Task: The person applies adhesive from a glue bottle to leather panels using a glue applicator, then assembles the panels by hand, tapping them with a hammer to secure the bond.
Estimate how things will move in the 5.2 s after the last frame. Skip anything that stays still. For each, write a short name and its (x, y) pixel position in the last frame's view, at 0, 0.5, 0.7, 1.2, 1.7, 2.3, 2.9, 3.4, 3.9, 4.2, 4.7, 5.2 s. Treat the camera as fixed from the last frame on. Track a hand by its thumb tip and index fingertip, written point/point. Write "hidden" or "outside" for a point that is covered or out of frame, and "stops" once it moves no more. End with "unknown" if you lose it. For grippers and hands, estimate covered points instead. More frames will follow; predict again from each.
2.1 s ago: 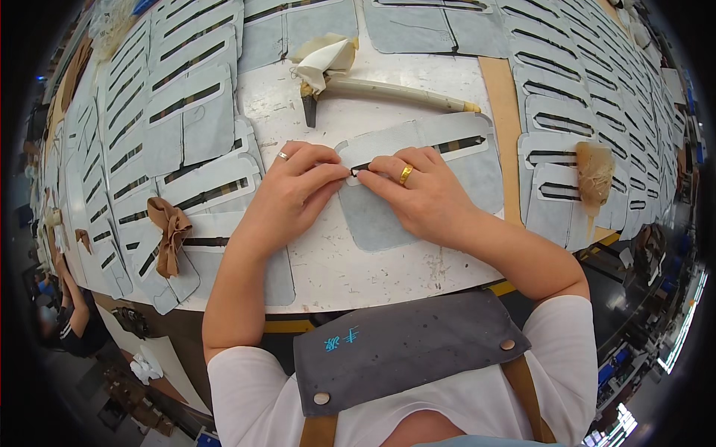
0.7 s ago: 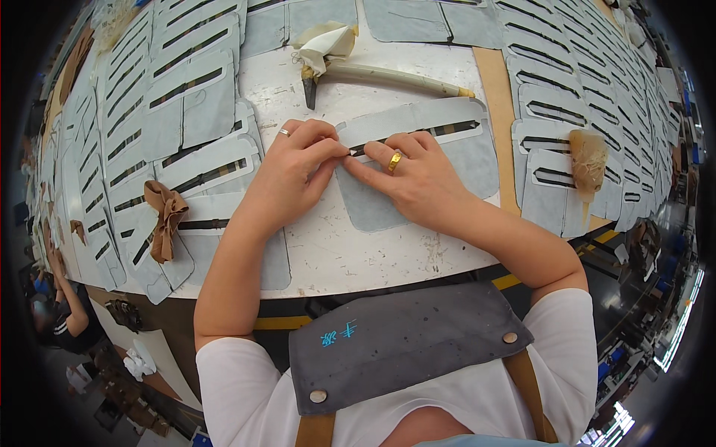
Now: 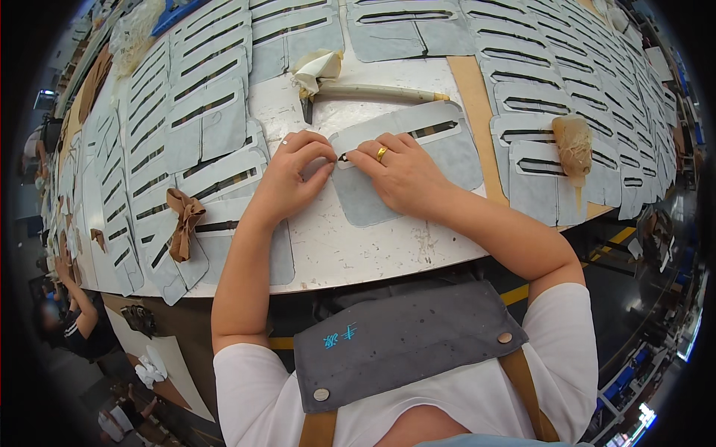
grey slotted leather panel: (408, 160) (408, 157) (402, 160) (399, 157) (399, 154) (399, 169) (397, 177) (402, 175) (399, 181) stops
left hand: (328, 171)/(331, 161) (333, 156)/(340, 153) (348, 154)/(355, 148) (411, 185)/(414, 157) (414, 178)/(417, 152) (408, 168)/(391, 145) (409, 147)/(415, 136) (414, 148)/(430, 138) (412, 158)/(421, 142) (396, 163)/(409, 149) (393, 168)/(404, 153) (373, 174)/(383, 164)
right hand: (373, 175)/(351, 160) (380, 173)/(350, 160) (389, 143)/(372, 125) (390, 115)/(389, 102) (365, 107)/(368, 106) (448, 147)/(443, 127) (439, 147)/(433, 131) (453, 141)/(441, 126) (439, 157)/(431, 136) (437, 155)/(424, 141) (415, 167)/(408, 151) (408, 170)/(399, 160)

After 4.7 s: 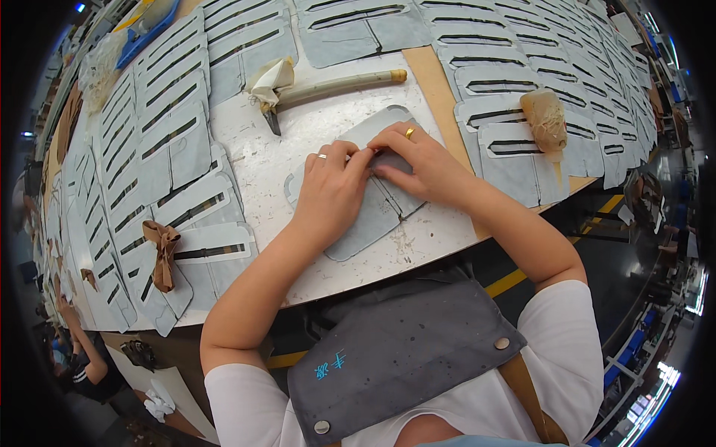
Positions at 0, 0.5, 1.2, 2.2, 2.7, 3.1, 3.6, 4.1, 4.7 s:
grey slotted leather panel: (365, 182) (363, 184) (364, 180) (362, 180) (358, 181) (364, 184) (368, 170) (376, 178) (342, 170)
hammer with cloth-wrapped head: (319, 89) (319, 89) (319, 89) (319, 89) (311, 73) (400, 135) (405, 103) (439, 107) (426, 106)
left hand: (361, 171)/(370, 154) (342, 180)/(349, 168) (342, 186)/(360, 166) (306, 220)/(308, 201) (308, 215)/(309, 203) (365, 221)/(366, 197) (373, 222)/(370, 195) (338, 190)/(333, 163) (301, 180)/(299, 169)
right hand: (383, 166)/(373, 152) (376, 171)/(366, 162) (391, 172)/(375, 159) (365, 189)/(339, 183) (308, 79)/(299, 66) (406, 144)/(384, 108) (410, 129)/(379, 77) (437, 116)/(431, 88) (427, 122)/(419, 100)

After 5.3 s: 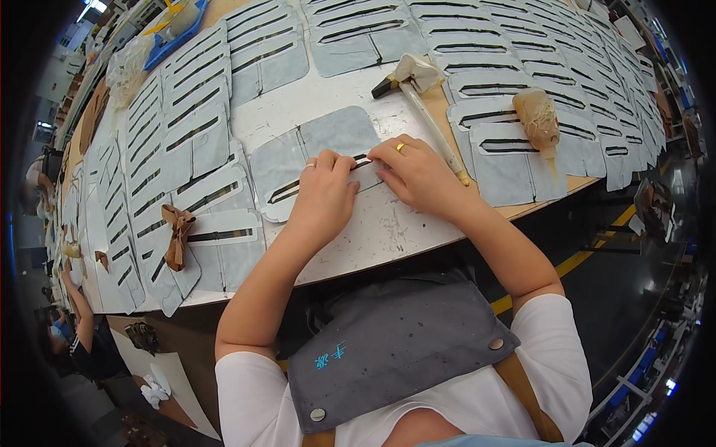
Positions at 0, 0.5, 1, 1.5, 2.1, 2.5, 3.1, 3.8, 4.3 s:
grey slotted leather panel: (317, 163) (320, 165) (320, 163) (327, 157) (332, 148) (335, 153) (337, 154) (337, 148) (337, 155)
left hand: (350, 184)/(349, 165) (351, 176)/(355, 162) (351, 185)/(367, 168) (343, 186)/(349, 169) (355, 176)/(361, 159) (336, 187)/(342, 176) (339, 193)/(348, 180) (335, 190)/(342, 175) (301, 220)/(303, 205)
right hand: (382, 169)/(374, 158) (382, 163)/(375, 154) (389, 167)/(385, 161) (380, 170)/(368, 159) (372, 168)/(363, 156) (367, 177)/(354, 170) (375, 188)/(360, 183) (362, 185)/(351, 167) (347, 202)/(328, 191)

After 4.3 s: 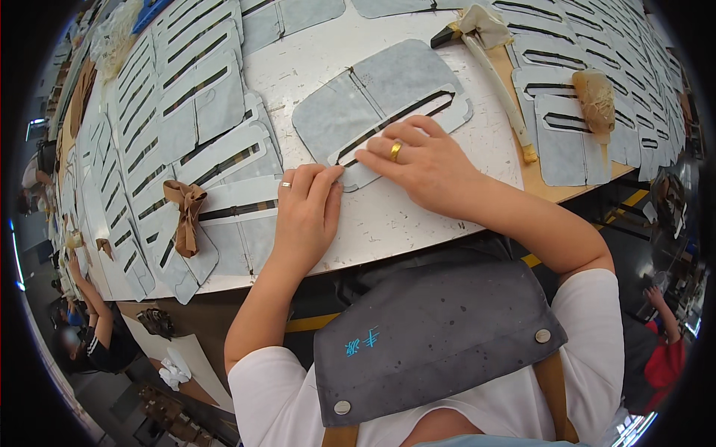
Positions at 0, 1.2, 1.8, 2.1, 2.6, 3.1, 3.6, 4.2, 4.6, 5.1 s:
grey slotted leather panel: (380, 112) (388, 117) (384, 114) (385, 110) (380, 107) (377, 111) (383, 112) (408, 128) (408, 131) (357, 108)
hammer with cloth-wrapped head: (491, 76) (479, 91) (495, 84) stops
translucent glue squeeze bottle: (595, 104) (595, 104) (595, 104) (595, 104) (595, 104) (595, 104) (595, 104) (595, 104) (590, 101) (640, 105)
left hand: (336, 188)/(339, 170) (387, 199)/(392, 172) (375, 184)/(372, 170) (383, 183)/(383, 159) (369, 180)/(373, 153) (358, 175)/(367, 153) (372, 171)/(374, 139) (365, 166)/(374, 150) (409, 164)/(412, 144) (387, 144)/(388, 129)
right hand: (392, 168)/(370, 154) (499, 141)/(476, 85) (451, 122)/(436, 103) (408, 142)/(397, 139) (387, 145)/(375, 142) (386, 150)/(374, 151) (405, 138)/(385, 136) (453, 182)/(434, 182) (592, 115)/(604, 106) (647, 117)/(628, 94)

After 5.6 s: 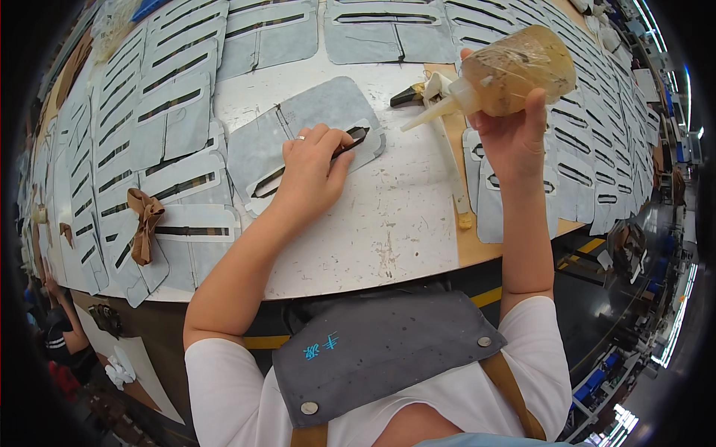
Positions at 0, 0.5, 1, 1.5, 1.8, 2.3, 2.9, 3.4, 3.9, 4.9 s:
translucent glue squeeze bottle: (512, 74) (473, 91) (474, 108) (473, 133) (472, 137) (484, 100) (470, 125) (462, 123) (539, 86) (483, 80)
left hand: (348, 159)/(349, 150) (348, 154)/(348, 152) (347, 155)/(346, 155) (347, 155)/(347, 154) (348, 153)/(348, 153) (352, 158)/(351, 158) (355, 161)/(355, 161) (355, 161)/(355, 160) (307, 124)/(304, 103) (331, 143)/(333, 129)
right hand: (542, 93)/(493, 54) (486, 105)/(452, 92) (461, 127)/(456, 102) (436, 178)/(446, 112) (417, 177)/(445, 99) (491, 118)/(462, 91) (423, 188)/(441, 107) (417, 177)/(444, 103) (573, 93)/(522, 66) (506, 89)/(461, 74)

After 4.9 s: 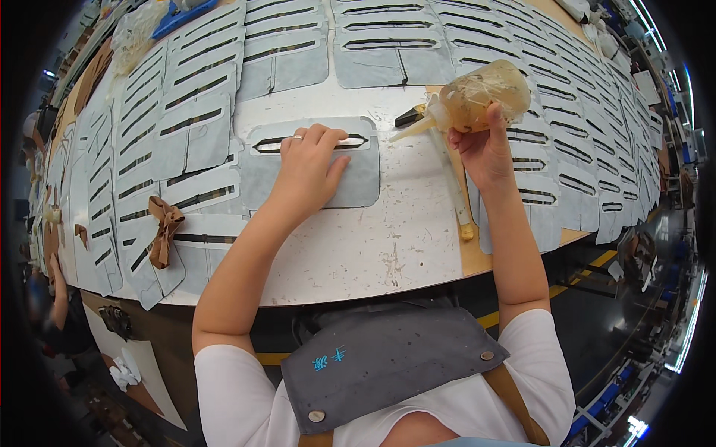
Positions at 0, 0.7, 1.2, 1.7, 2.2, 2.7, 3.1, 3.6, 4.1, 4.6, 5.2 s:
grey slotted leather panel: (310, 164) (325, 179) (325, 180) (325, 180) (329, 179) (329, 181) (329, 175) (331, 165) (348, 105) (397, 79) (399, 82)
translucent glue squeeze bottle: (481, 98) (454, 128) (443, 132) (458, 113) (449, 125) (450, 130) (576, 119) (543, 176) (550, 187) stops
left hand: (343, 161)/(345, 148) (352, 160)/(352, 155) (351, 161)/(353, 157) (355, 161)/(354, 158) (358, 160)/(360, 157) (357, 160)/(358, 157) (355, 158)/(355, 155) (349, 149)/(349, 147) (340, 169)/(338, 152) (334, 190)/(346, 177) (343, 179)/(354, 172)
right hand: (500, 105)/(461, 94) (435, 159)/(448, 119) (422, 171)/(435, 120) (464, 139)/(456, 110) (423, 162)/(444, 120) (414, 174)/(436, 124) (606, 131)/(569, 106) (531, 186)/(554, 166) (402, 93)/(395, 66) (444, 76)/(444, 59) (442, 180)/(451, 144)

